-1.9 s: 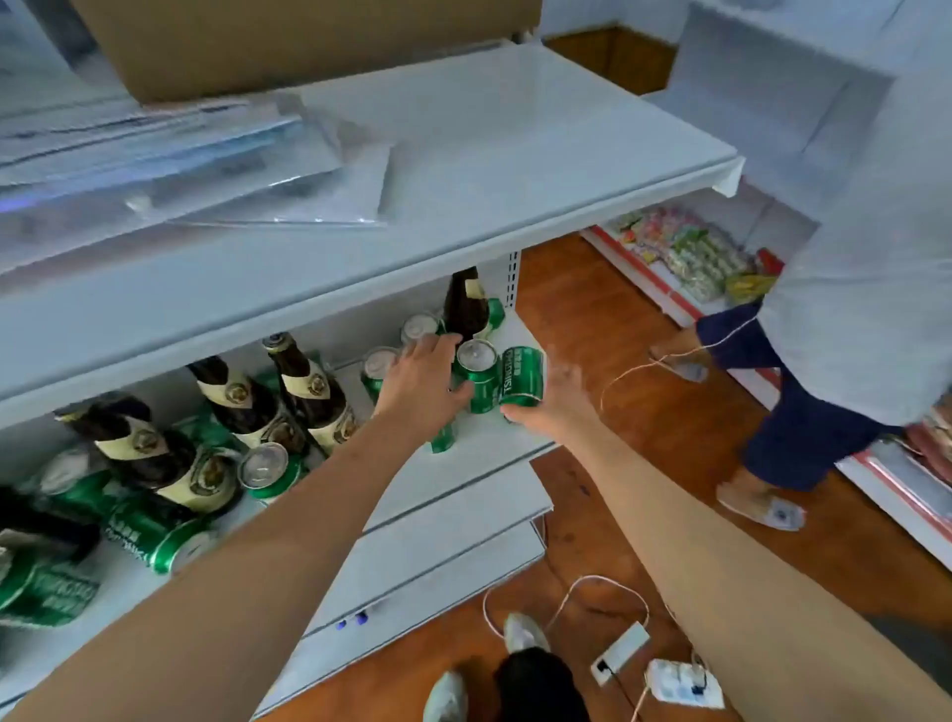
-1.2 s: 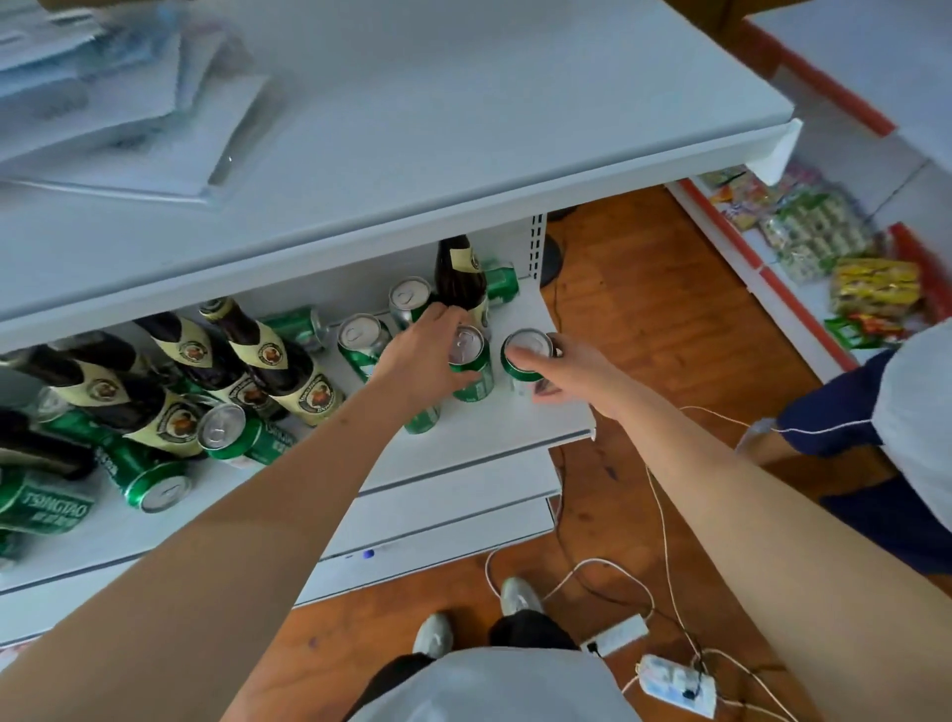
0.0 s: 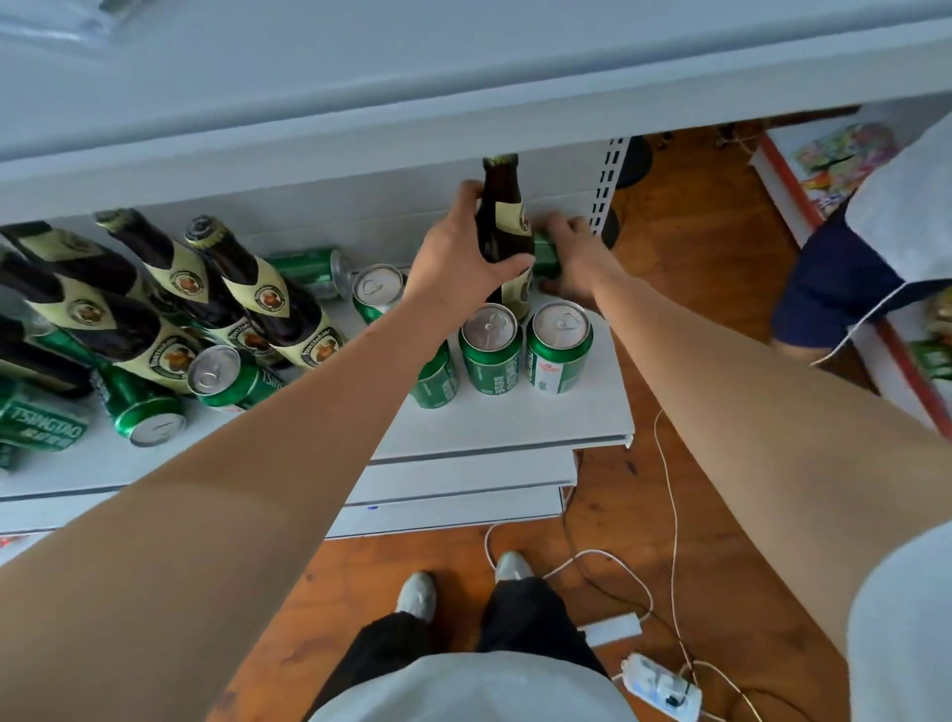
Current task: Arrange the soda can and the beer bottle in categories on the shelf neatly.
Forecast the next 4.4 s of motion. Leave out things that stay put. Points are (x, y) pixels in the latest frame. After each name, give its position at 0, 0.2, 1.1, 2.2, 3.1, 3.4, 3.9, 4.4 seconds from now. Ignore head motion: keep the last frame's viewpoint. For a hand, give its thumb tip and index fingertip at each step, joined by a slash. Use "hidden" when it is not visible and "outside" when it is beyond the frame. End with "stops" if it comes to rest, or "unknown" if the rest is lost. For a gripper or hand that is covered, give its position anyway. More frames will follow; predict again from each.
green can: (558, 347) (558, 347) (558, 347) (558, 347) (581, 337) (570, 336) (571, 333) (554, 264)
green can: (546, 255) (560, 259) (554, 262) (553, 264) (561, 265) (561, 265) (555, 250) (645, 289)
green can: (491, 348) (491, 348) (491, 348) (491, 348) (501, 352) (508, 350) (518, 348) (512, 319)
brown beer bottle: (506, 235) (504, 233) (495, 226) (455, 233) (453, 213) stops
left hand: (530, 254)/(492, 202) (527, 255)/(494, 200) (512, 189)/(479, 196) (459, 217)/(424, 197) (470, 360)/(533, 314) (513, 368)/(523, 300) (588, 349)/(558, 281) (574, 267)/(531, 229)
right hand: (543, 288)/(544, 224) (543, 294)/(566, 242) (529, 277)/(559, 207) (549, 263)/(586, 229) (577, 351)/(588, 296) (569, 357)/(566, 283) (527, 272)/(547, 220) (622, 265)/(672, 241)

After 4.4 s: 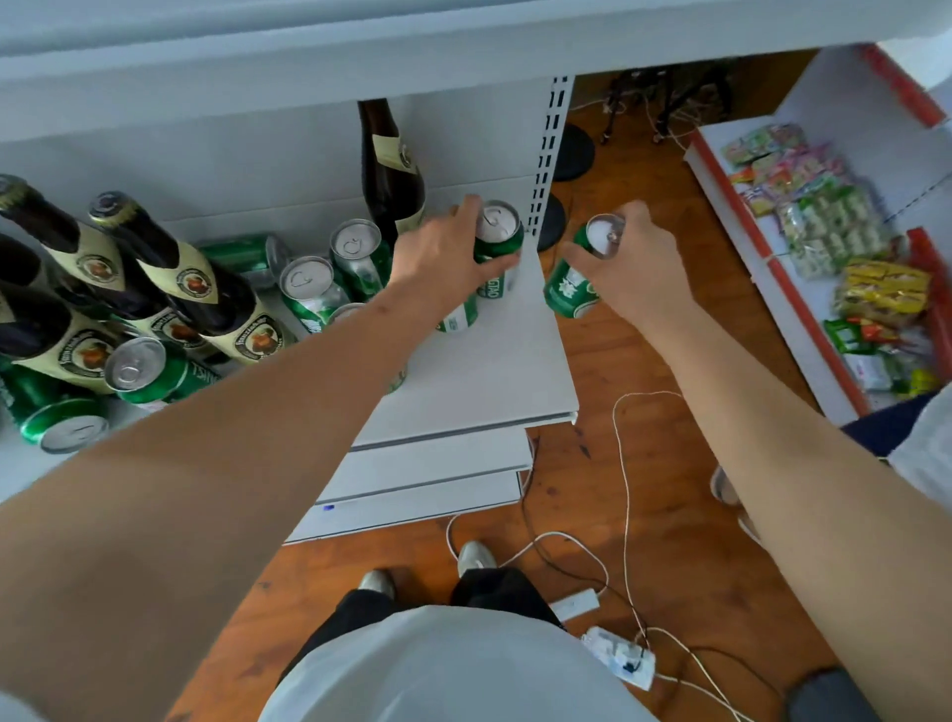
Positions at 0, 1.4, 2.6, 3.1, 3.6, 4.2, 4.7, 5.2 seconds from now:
green can: (498, 247) (492, 215) (475, 213) stops
green can: (583, 268) (522, 314) (522, 314) (492, 340) (420, 352) (351, 332) (356, 331) (369, 337)
green can: (458, 302) (462, 253) (497, 253) (450, 269) stops
green can: (364, 339) (364, 339) (364, 339) (347, 365) (294, 375) (229, 387) (413, 364) (442, 342)
left hand: (516, 249)/(473, 212) (479, 263)/(447, 229) (509, 265)/(463, 240) (385, 364)/(371, 307) (351, 379)/(318, 310) (318, 382)/(270, 327) (362, 304)/(354, 272) (387, 335)/(381, 279)
right hand: (561, 246)/(607, 222) (495, 196)/(523, 221) (516, 207)/(522, 219) (466, 343)/(501, 292) (395, 360)/(436, 319) (373, 333)/(385, 272) (401, 386)/(446, 334) (435, 378)/(479, 312)

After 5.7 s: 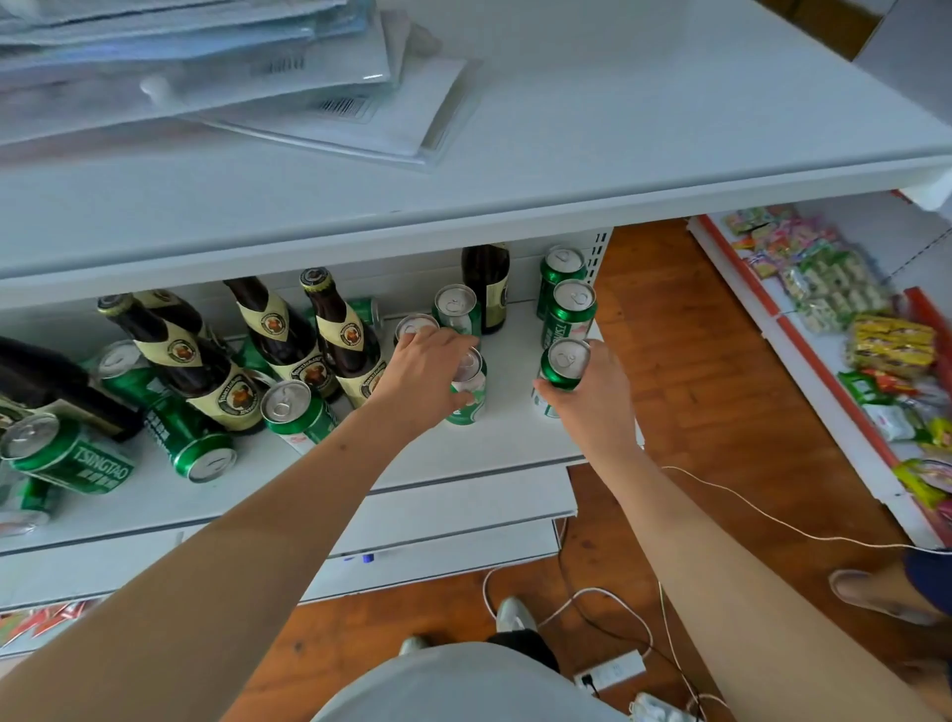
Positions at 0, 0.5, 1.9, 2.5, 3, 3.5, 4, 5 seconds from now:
green can: (467, 386) (467, 385) (503, 383) (512, 377) (512, 377) (512, 377) (512, 377) (505, 383)
green can: (561, 375) (576, 358) (558, 365) stops
green can: (415, 330) (415, 330) (419, 345) (429, 337) (433, 345) (435, 342) (440, 344) (479, 328)
green can: (457, 310) (457, 310) (457, 310) (457, 310) (473, 327) (468, 328) (469, 326) (511, 284)
brown beer bottle: (485, 284) (485, 284) (485, 284) (485, 272) (447, 259) (408, 266) (412, 289) (412, 289)
left hand: (475, 390)/(475, 332) (460, 395)/(463, 342) (437, 378)/(429, 356) (474, 327)/(431, 301) (483, 331)/(447, 307) (466, 336)/(427, 307) (452, 364)/(422, 319) (478, 376)/(456, 326)
right hand: (536, 379)/(573, 352) (557, 333)/(606, 290) (493, 385)/(502, 341) (453, 229)/(492, 246) (419, 227)/(447, 235) (383, 264)/(407, 245) (460, 334)/(466, 298) (509, 393)/(503, 331)

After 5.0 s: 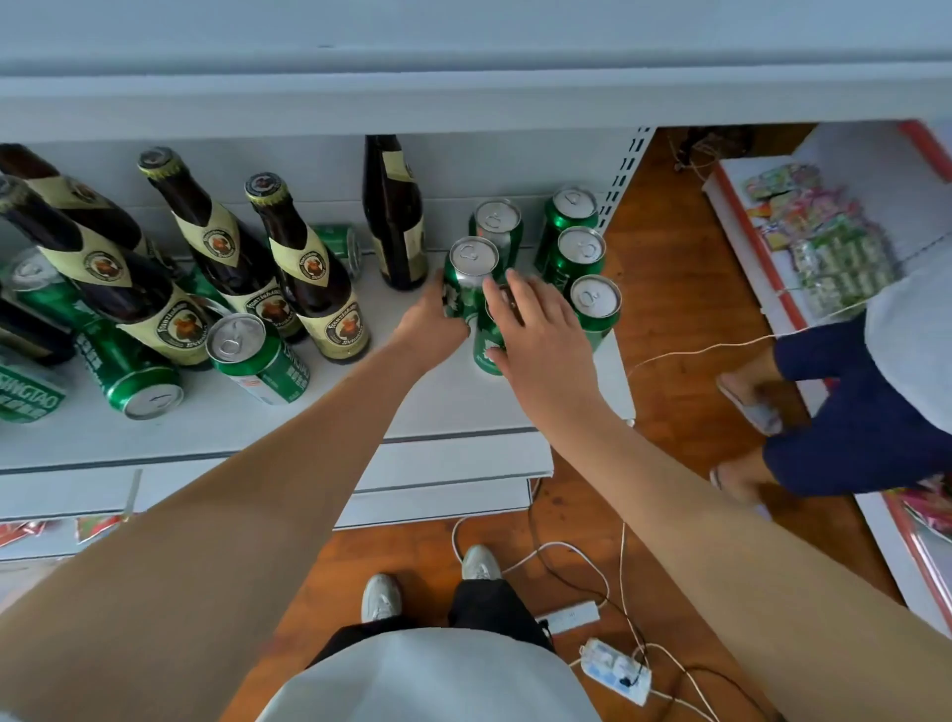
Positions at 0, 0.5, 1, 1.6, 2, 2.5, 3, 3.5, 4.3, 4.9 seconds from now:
green can: (492, 339) (511, 324) (534, 323) (532, 322) (532, 322) (532, 322) (532, 322) (531, 320) (422, 301) (390, 285)
green can: (592, 310) (578, 316) (592, 315) (577, 328) stops
green can: (470, 274) (487, 265) (523, 258) (524, 267) (524, 267) (524, 267) (524, 267) (524, 267) (524, 267) (511, 281)
green can: (256, 357) (256, 357) (256, 357) (256, 357) (255, 351) (295, 362) (403, 379) (459, 345) (379, 361) (400, 353)
left hand: (463, 328)/(443, 268) (484, 342)/(457, 303) (507, 256)/(500, 277) (475, 284)/(464, 271) (248, 372)/(261, 353) (278, 398)/(263, 364) (380, 429)/(374, 374) (473, 379)/(444, 325) (403, 393)/(371, 337) (426, 383)/(394, 334)
right hand: (496, 351)/(497, 280) (610, 255)/(637, 227) (609, 238)/(597, 252) (617, 241)/(638, 226) (358, 329)/(349, 306) (248, 394)/(273, 326) (363, 402)/(406, 346) (517, 318)/(532, 283) (408, 314)/(436, 273) (502, 295)/(527, 239)

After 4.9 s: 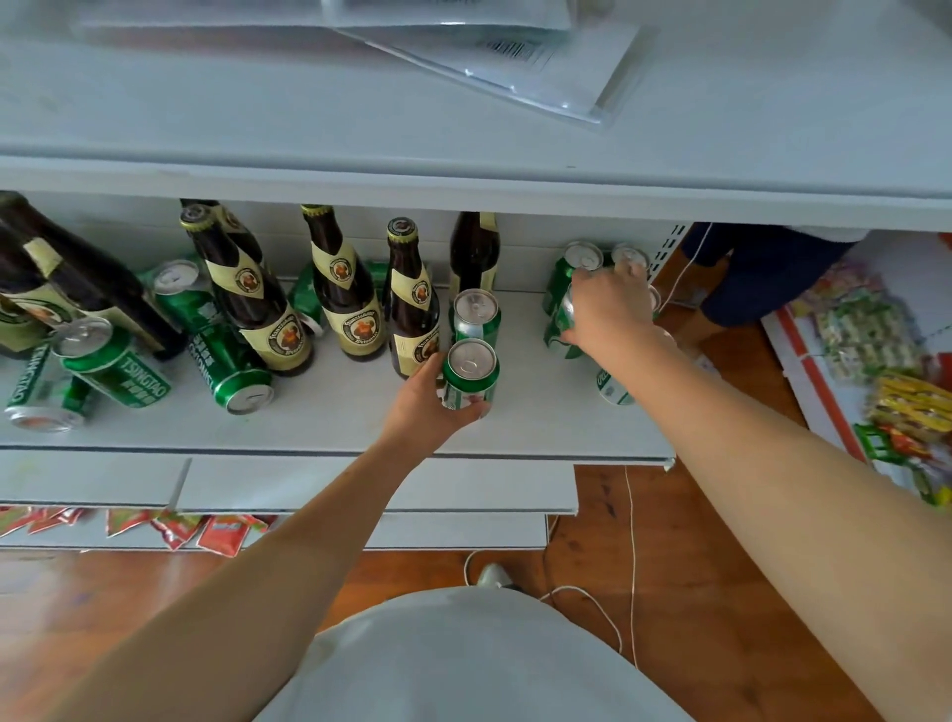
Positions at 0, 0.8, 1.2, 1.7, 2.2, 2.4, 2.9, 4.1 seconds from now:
green can: (568, 322) (513, 332) stops
green can: (574, 271) (574, 271) (567, 282) (529, 283) (537, 280) stops
green can: (231, 371) (231, 371) (231, 371) (231, 371) (234, 362) (228, 359) (202, 384) (221, 359)
green can: (306, 298) (306, 298) (306, 298) (306, 298) (306, 298) (306, 298) (306, 298) (294, 277)
brown beer bottle: (250, 293) (250, 293) (250, 293) (250, 293) (250, 293) (250, 293) (250, 293) (332, 340)
left hand: (491, 404)/(464, 358) (484, 405)/(456, 360) (485, 405)/(455, 357) (497, 394)/(454, 365) (269, 377)/(225, 377) (261, 371)/(191, 385) (211, 399)/(166, 379) (266, 286)/(275, 282)
right hand: (562, 332)/(588, 286) (528, 293)/(554, 281) (562, 283)/(592, 257) (515, 281)/(553, 265) (495, 255)/(491, 235) (429, 289)/(424, 266) (240, 411)/(221, 372) (291, 329)/(336, 299)

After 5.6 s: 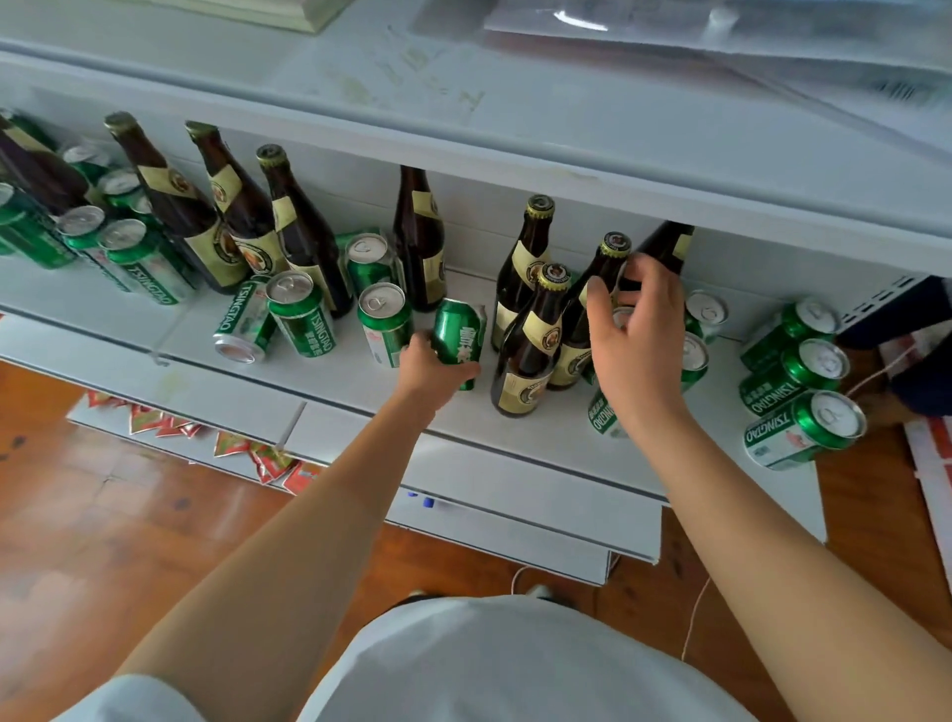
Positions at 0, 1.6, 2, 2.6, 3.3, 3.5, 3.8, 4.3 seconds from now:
green can: (557, 286) (557, 286) (557, 286) (562, 300) (568, 316) (578, 319) (578, 319) hidden
brown beer bottle: (531, 342) (531, 342) (531, 342) (527, 337) (530, 316) (536, 305) stops
brown beer bottle: (521, 271) hidden (466, 236) stops
brown beer bottle: (588, 310) (583, 307) (518, 276) (497, 244) stops
right hand: (595, 278)/(621, 261) (567, 279)/(587, 273) (508, 241)/(523, 223) (537, 287)/(536, 282) (562, 337)/(564, 301) (586, 309)/(592, 258) (649, 234)/(628, 253) (256, 312)/(259, 289)

